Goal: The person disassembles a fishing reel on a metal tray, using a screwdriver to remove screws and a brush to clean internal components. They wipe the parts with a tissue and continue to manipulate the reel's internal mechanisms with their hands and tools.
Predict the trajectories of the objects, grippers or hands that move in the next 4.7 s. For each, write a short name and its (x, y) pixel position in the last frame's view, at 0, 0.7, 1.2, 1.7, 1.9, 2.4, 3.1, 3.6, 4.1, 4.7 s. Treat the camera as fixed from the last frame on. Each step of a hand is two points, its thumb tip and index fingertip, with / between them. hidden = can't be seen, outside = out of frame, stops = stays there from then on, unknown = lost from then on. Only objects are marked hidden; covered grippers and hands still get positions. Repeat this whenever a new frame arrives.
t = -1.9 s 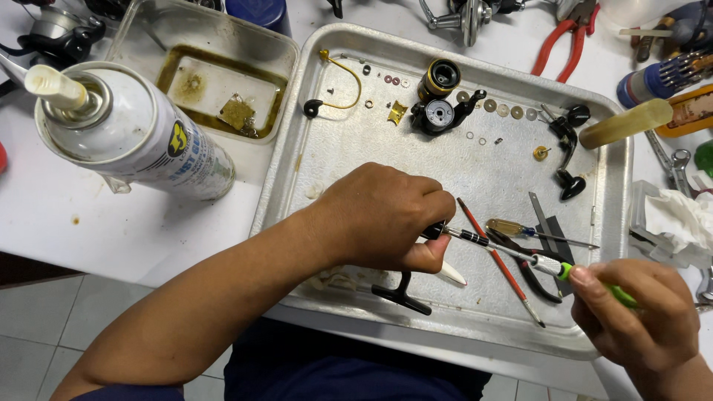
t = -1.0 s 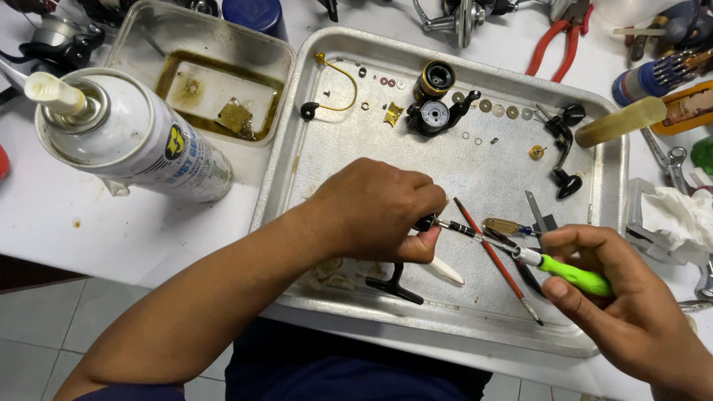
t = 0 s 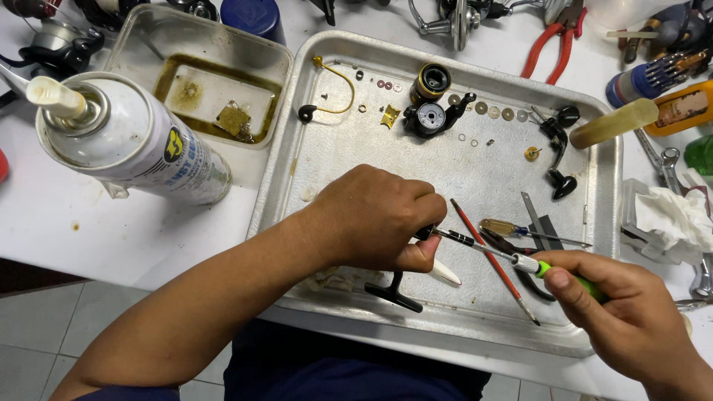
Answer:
black fishing reel body with metal shaft: (418, 237) (418, 241) (421, 196) (419, 183) (415, 187) (414, 197) (417, 204) stops
green-handled screwdriver: (526, 263) (527, 274) (591, 213) (511, 202) (504, 198) stops
tiny dark screw: (491, 141) (491, 141) (491, 141) (491, 141) (491, 141) (477, 153) (452, 174) (419, 188) hidden hidden
left hand: (429, 240)/(420, 221) (431, 242)/(418, 222) (445, 195)/(442, 177) (431, 207)/(429, 173) (428, 214)/(427, 178) (426, 226)/(426, 183) (427, 233)/(429, 191) (426, 233)/(427, 181) stops
right hand: (551, 277)/(531, 262) (543, 286)/(531, 263) (607, 221)/(589, 209) (514, 207)/(515, 191) (513, 165)/(513, 155) (492, 146)/(494, 136) (454, 185)/(456, 176) (428, 192)/(430, 185) (434, 196)/(418, 192) (435, 199)/(418, 196)

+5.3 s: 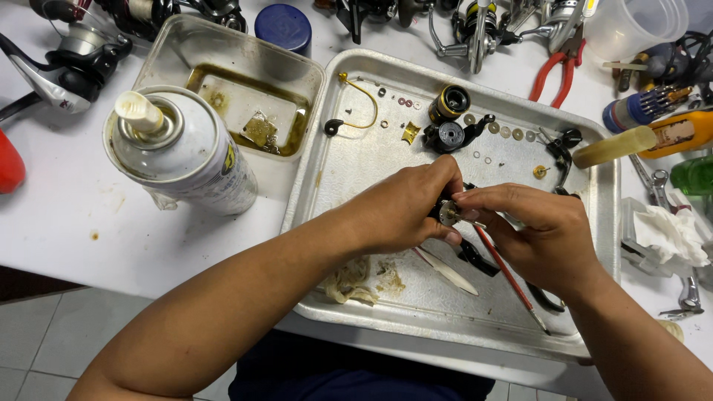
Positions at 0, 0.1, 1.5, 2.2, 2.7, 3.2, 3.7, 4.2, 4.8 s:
black fishing reel body with metal shaft: (450, 215) (449, 215) (469, 191) (464, 196) (470, 213) (472, 215) (469, 220) stops
green-handled screwdriver: (470, 187) (470, 187) (518, 216) (628, 175) (651, 200) (616, 201) (597, 215) (600, 212) (596, 203)
left hand: (459, 246)/(454, 195) (459, 246)/(454, 194) (491, 203)/(486, 172) (499, 205)/(488, 183) (505, 221)/(494, 209) (506, 227)/(495, 214) (500, 236)/(489, 217) stops
right hand: (470, 214)/(462, 202) (466, 212)/(459, 200) (530, 234)/(530, 213) (677, 191)/(674, 171) outside outside/(711, 178) (707, 233)/(694, 179) outside outside

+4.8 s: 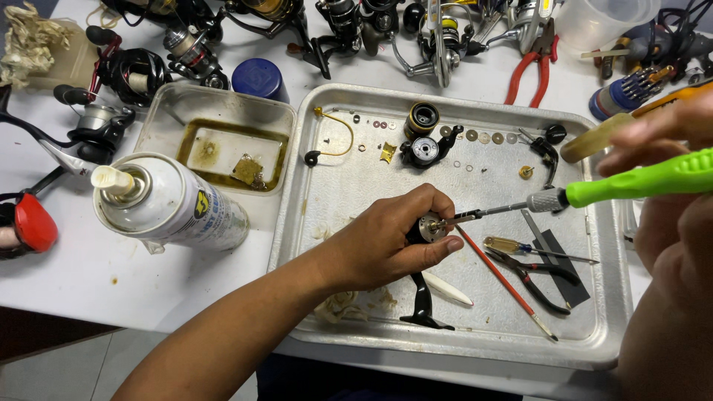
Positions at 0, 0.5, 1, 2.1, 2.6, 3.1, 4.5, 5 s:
black fishing reel body with metal shaft: (428, 232) (429, 233) (429, 234) (414, 252) (414, 261) (413, 263) (411, 262) (411, 258)
green-handled screwdriver: (546, 200) (542, 198) (544, 207) (533, 280) (527, 286) (528, 287) (525, 284) (522, 276)
left hand: (455, 247)/(447, 227) (456, 247)/(447, 228) (456, 248)/(446, 229) (418, 244)/(417, 230) (413, 222)/(414, 240) (407, 227)/(412, 237) (411, 221)/(413, 239) (408, 232)/(409, 231)
right hand: outside/(707, 76) (712, 167)/(674, 116) (693, 196)/(670, 147) (591, 354)/(568, 280) (560, 301)/(538, 291) (558, 304)/(558, 285) (542, 306)/(531, 281) (541, 299)/(543, 274)

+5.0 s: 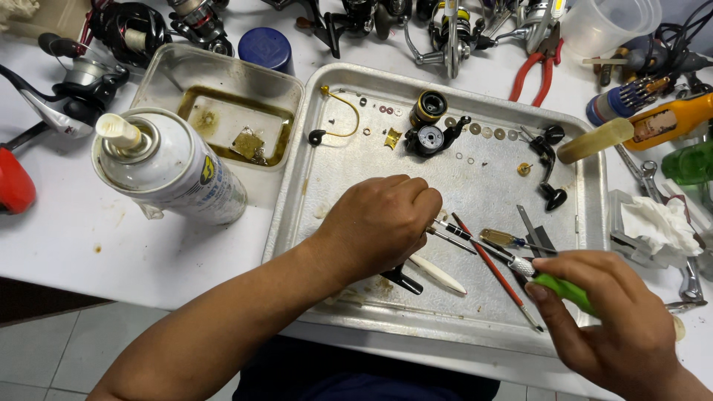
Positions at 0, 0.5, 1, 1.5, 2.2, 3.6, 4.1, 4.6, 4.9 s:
black fishing reel body with metal shaft: (412, 243) (413, 244) (413, 245) (416, 247) (413, 243) (418, 249) (424, 193) (433, 204) (430, 213)
green-handled screwdriver: (521, 266) (524, 274) (521, 271) (524, 271) (520, 265) (525, 271) (512, 205) (496, 190) (496, 190)
tiny dark screw: (485, 164) (485, 164) (485, 164) (485, 164) (485, 164) (485, 164) (485, 164) (480, 178) (477, 187)
left hand: (410, 218)/(413, 216) (409, 218)/(415, 220) (409, 208)/(414, 221) (412, 212)/(417, 221) (406, 212)/(414, 216) (412, 213)/(418, 224) (433, 201)/(433, 182) (443, 224)/(441, 198) (442, 237)/(440, 203)
right hand: (538, 289)/(542, 265) (539, 290)/(542, 270) (545, 286)/(528, 274) (543, 280)/(542, 272) (529, 280)/(526, 261) (528, 281)/(522, 265) (509, 215)/(508, 200) (498, 171)/(499, 162) (490, 167)/(492, 160)

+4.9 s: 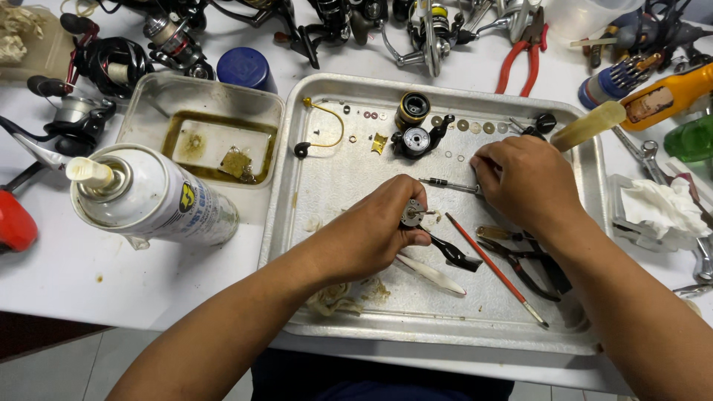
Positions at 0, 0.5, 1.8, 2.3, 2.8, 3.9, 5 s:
tiny dark screw: (460, 186) (455, 202) (423, 211) hidden hidden hidden hidden
left hand: (427, 240)/(423, 206) (430, 249)/(421, 207) (432, 249)/(421, 209) (431, 249)/(422, 211) (431, 249)/(424, 213) (434, 253)/(426, 212) (437, 250)/(422, 210)
right hand: (477, 162)/(479, 154) (463, 205)/(456, 205) (435, 224)/(433, 215) (513, 194)/(510, 180) (472, 218)/(462, 196) (446, 223)/(448, 229) (436, 225)/(437, 221)

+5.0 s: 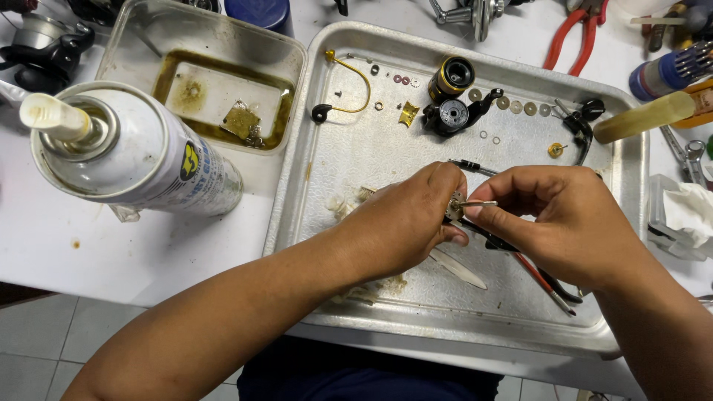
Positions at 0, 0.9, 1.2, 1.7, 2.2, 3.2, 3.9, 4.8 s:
black fishing reel body with metal shaft: (456, 208) (455, 205) (457, 208) (483, 225) (475, 223) stops
green-handled screwdriver: (490, 173) (530, 180) (587, 169) outside (656, 235) (621, 237) (606, 246) (577, 230)
left hand: (466, 242)/(455, 197) (468, 220)/(456, 199) (471, 222)/(459, 199) (496, 241)/(487, 214) (492, 240)/(477, 213) (492, 237)/(479, 217) stops
right hand: (470, 214)/(470, 211) (552, 204)/(549, 180) (627, 179)/(626, 141) outside (705, 246)/(695, 219) (682, 253)/(670, 230) (677, 273)/(658, 205) (611, 250)/(649, 206)

